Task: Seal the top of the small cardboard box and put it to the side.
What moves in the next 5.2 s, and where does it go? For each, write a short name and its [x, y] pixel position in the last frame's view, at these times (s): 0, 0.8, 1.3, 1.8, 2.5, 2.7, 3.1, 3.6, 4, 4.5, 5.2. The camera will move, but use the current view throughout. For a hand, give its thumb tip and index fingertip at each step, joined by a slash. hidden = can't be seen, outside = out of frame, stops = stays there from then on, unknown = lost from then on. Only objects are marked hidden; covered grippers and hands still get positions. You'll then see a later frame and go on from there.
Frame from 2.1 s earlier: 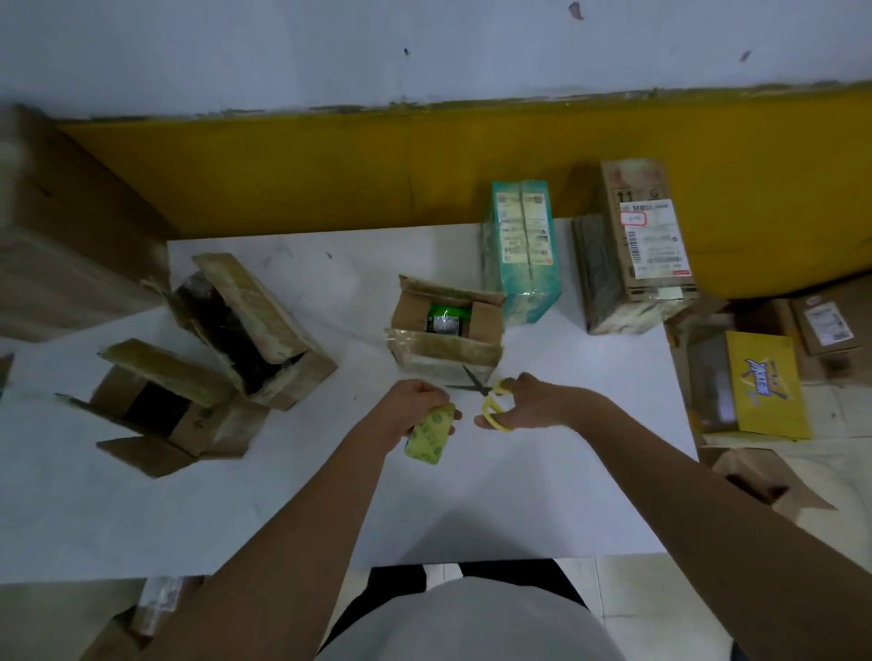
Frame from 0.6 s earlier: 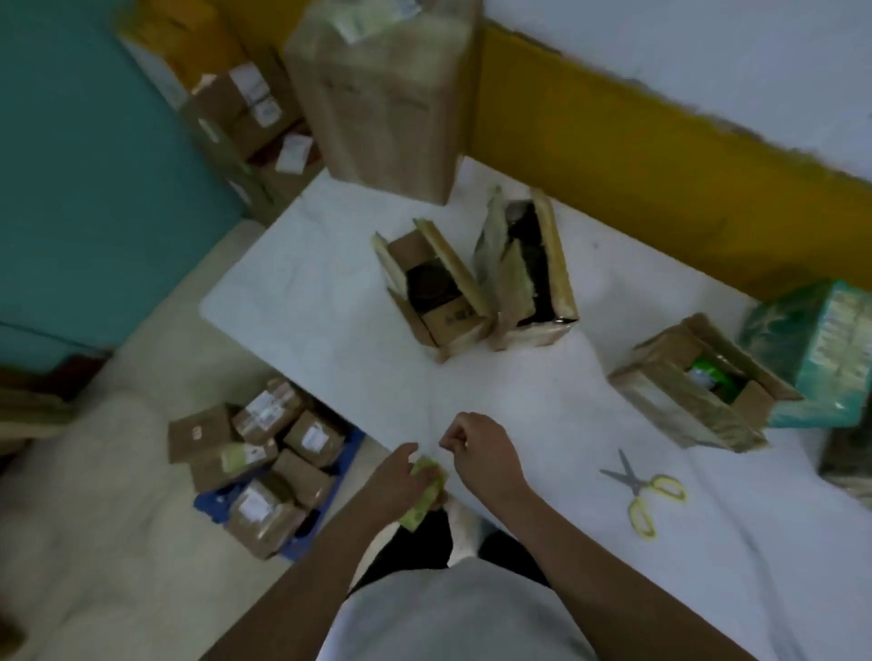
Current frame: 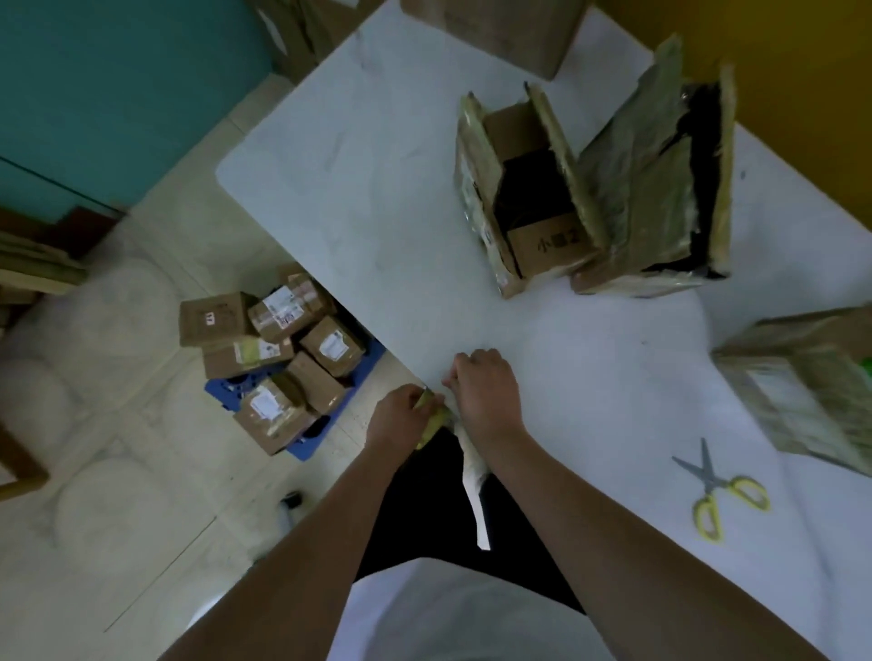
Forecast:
small taped cardboard box with green contents: [804, 388] [804, 388] [825, 383] outside outside outside outside [733, 419] [707, 428] [701, 422] [695, 401]
left hand: [440, 395]/[427, 415] [601, 368]/[601, 355] [806, 433]/[786, 435] outside outside outside outside [773, 416]/[781, 365] [759, 430]/[739, 373] [732, 438]/[739, 367] [408, 368]/[389, 359]
right hand: [446, 380]/[462, 372] [709, 429]/[709, 404] [859, 440]/[849, 425] outside outside outside outside [822, 452]/[865, 434] [729, 461]/[813, 438] [702, 456]/[818, 428] [554, 353]/[551, 319]

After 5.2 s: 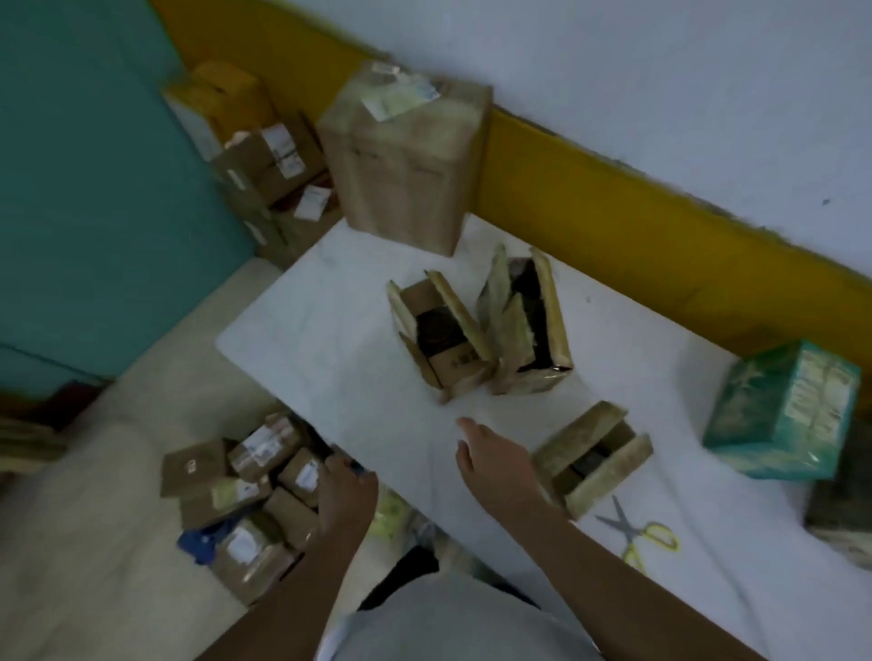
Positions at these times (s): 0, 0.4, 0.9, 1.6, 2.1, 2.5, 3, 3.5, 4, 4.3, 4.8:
yellow-green tape roll: [388, 514] [389, 527] [429, 463] [737, 431] [702, 508] [654, 515] [609, 507] [603, 482] [590, 458] stops
small taped cardboard box with green contents: [590, 459] [590, 459] [590, 459] [590, 464] [593, 496] [581, 489] [573, 501] [571, 501] [578, 498] stops
left hand: [369, 470]/[354, 466] [407, 489]/[397, 496] [454, 418]/[457, 427] [631, 418]/[596, 397] [583, 502]/[609, 455] [582, 472]/[558, 429] [583, 448]/[570, 433] [570, 431]/[560, 422] [572, 425]/[573, 428] [577, 430]/[570, 410] [556, 438]/[572, 444]
right hand: [463, 435]/[460, 412] [429, 480]/[429, 460] [456, 419]/[454, 431] [735, 419]/[732, 423] [690, 457]/[688, 472] [636, 460]/[635, 472] [607, 450]/[607, 465] [593, 426]/[600, 443] [581, 414]/[590, 426] [572, 411]/[589, 431] [597, 396]/[599, 415]

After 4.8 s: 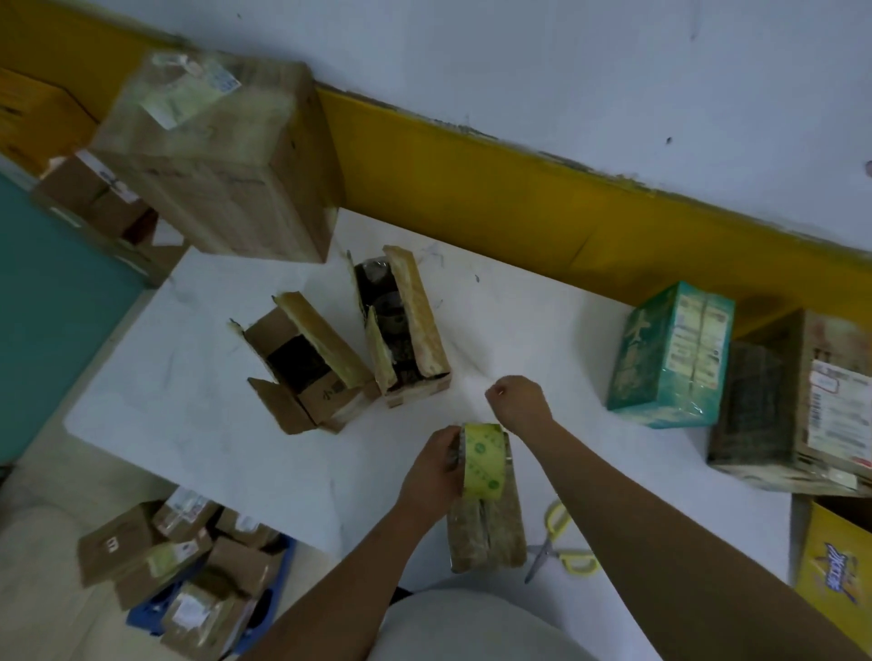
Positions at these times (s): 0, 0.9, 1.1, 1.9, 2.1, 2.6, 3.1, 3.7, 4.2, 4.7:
yellow-green tape roll: [481, 461] [494, 470] [510, 508] [544, 547] [560, 572] [533, 554] [523, 552] [495, 527] stops
yellow-handled scissors: [553, 549] [553, 549] [553, 549] [553, 549] [553, 549] [553, 549] [553, 549] [552, 548] [602, 513] [485, 412]
small taped cardboard box with green contents: [486, 507] [499, 506] [499, 501] [507, 494] [504, 474] [498, 477] [497, 455] [520, 436] [520, 436] [518, 422]
left hand: [452, 449]/[468, 452] [460, 446]/[472, 436] [468, 441]/[480, 438] [491, 433]/[493, 433] [481, 415]/[479, 413] [469, 424]/[474, 383] [498, 522]/[545, 496] [501, 509]/[475, 499] [511, 499]/[498, 497] [502, 501]/[492, 506]
right hand: [488, 392]/[495, 411] [497, 476]/[491, 488] [512, 504]/[509, 523] [542, 524]/[553, 565] [550, 539]/[565, 577] [537, 546]/[537, 555] [530, 524]/[519, 556] [568, 565]/[556, 530] [592, 540]/[613, 540] [494, 427]/[502, 408]

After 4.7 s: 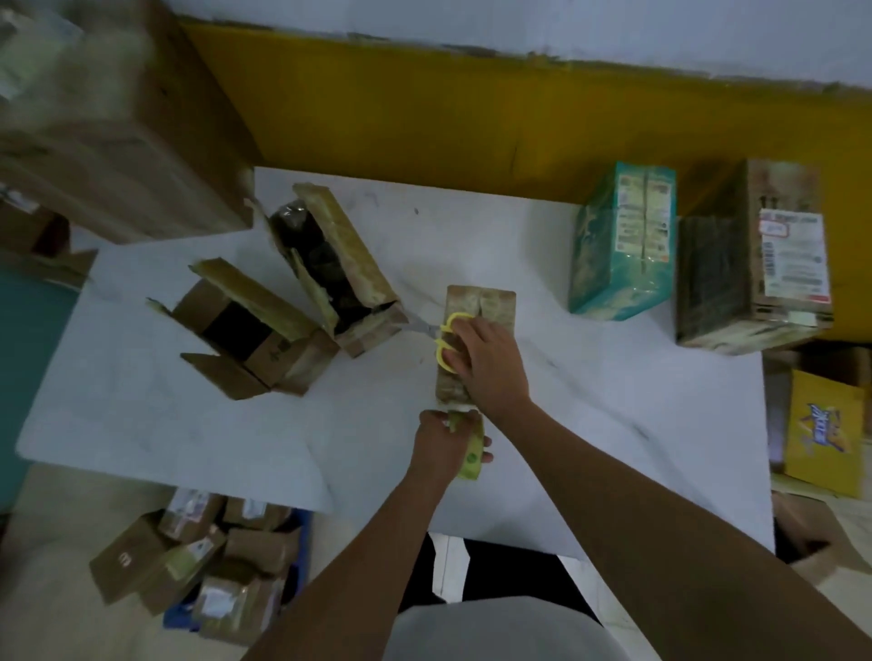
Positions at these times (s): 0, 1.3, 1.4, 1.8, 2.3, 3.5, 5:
yellow-green tape roll: [467, 446] [442, 459] [438, 457] [393, 484] [344, 499] [319, 543] hidden
yellow-handled scissors: [439, 337] [496, 430] [496, 433] [478, 457] [459, 428] stops
left hand: [474, 420]/[464, 427] [470, 425]/[461, 419] [466, 424]/[464, 424] [418, 450]/[416, 455] [364, 467]/[365, 469] [322, 509]/[317, 507] [432, 380]/[428, 348]
right hand: [450, 350]/[456, 329] [491, 438]/[514, 450] [489, 443]/[512, 451] [473, 479]/[495, 469] [423, 435]/[433, 429] [325, 479]/[328, 482] [457, 403]/[485, 340]

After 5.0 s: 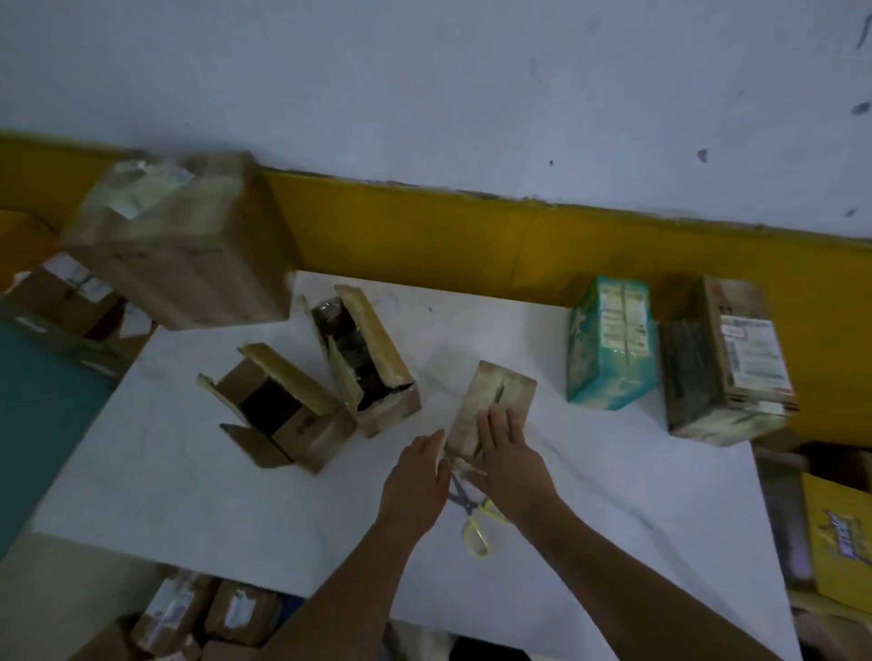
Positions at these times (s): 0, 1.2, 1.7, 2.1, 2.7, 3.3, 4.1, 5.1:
yellow-green tape roll: hidden hidden hidden hidden hidden hidden [312, 651] [325, 527]
small taped cardboard box with green contents: [490, 413] [573, 297] [569, 263] [567, 274] [485, 415] [385, 492] [379, 492] [385, 497]
left hand: [444, 455]/[441, 425] [559, 304]/[557, 294] [523, 231]/[535, 260] [561, 268]/[564, 275] [469, 406]/[468, 376] [352, 519]/[353, 507] [320, 598]/[315, 611] [363, 504]/[365, 464]
right hand: [466, 481]/[492, 421] [611, 276]/[588, 277] [674, 244]/[616, 267] [618, 255]/[648, 251] [511, 410]/[503, 408] [405, 489]/[409, 478] [353, 533]/[344, 517] [395, 464]/[393, 471]

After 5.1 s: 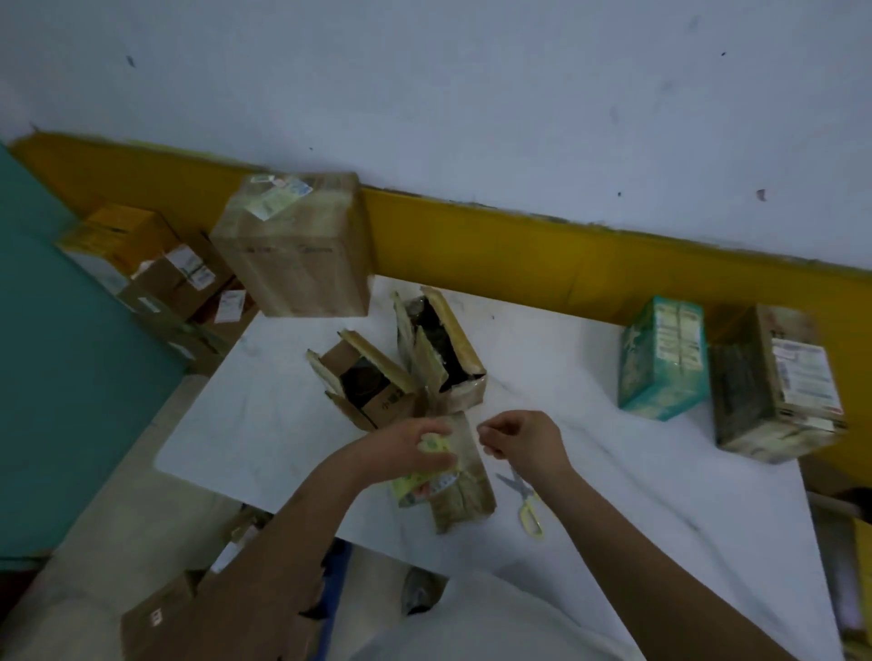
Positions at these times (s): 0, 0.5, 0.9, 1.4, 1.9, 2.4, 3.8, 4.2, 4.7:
yellow-green tape roll: [425, 472] [387, 501] [395, 461] [408, 466] [412, 442] [411, 458] [462, 348] [458, 319] [496, 240]
small taped cardboard box with green contents: [458, 474] [458, 474] [458, 474] [458, 474] [458, 474] [453, 460] [569, 379] [569, 368] [538, 347]
left hand: [459, 454]/[455, 428] [427, 476]/[384, 480] [419, 441]/[391, 459] [422, 455]/[397, 464] [427, 434]/[408, 451] [434, 439]/[424, 458] [485, 329]/[455, 353] [478, 290]/[463, 301] [502, 248]/[501, 261]
right hand: [480, 430]/[480, 434] [492, 442]/[489, 447] [492, 411]/[488, 415] [492, 433]/[488, 437] [481, 427]/[474, 429] [426, 476]/[471, 406] [606, 363]/[573, 323] [624, 352]/[579, 348] [560, 340]/[527, 343]

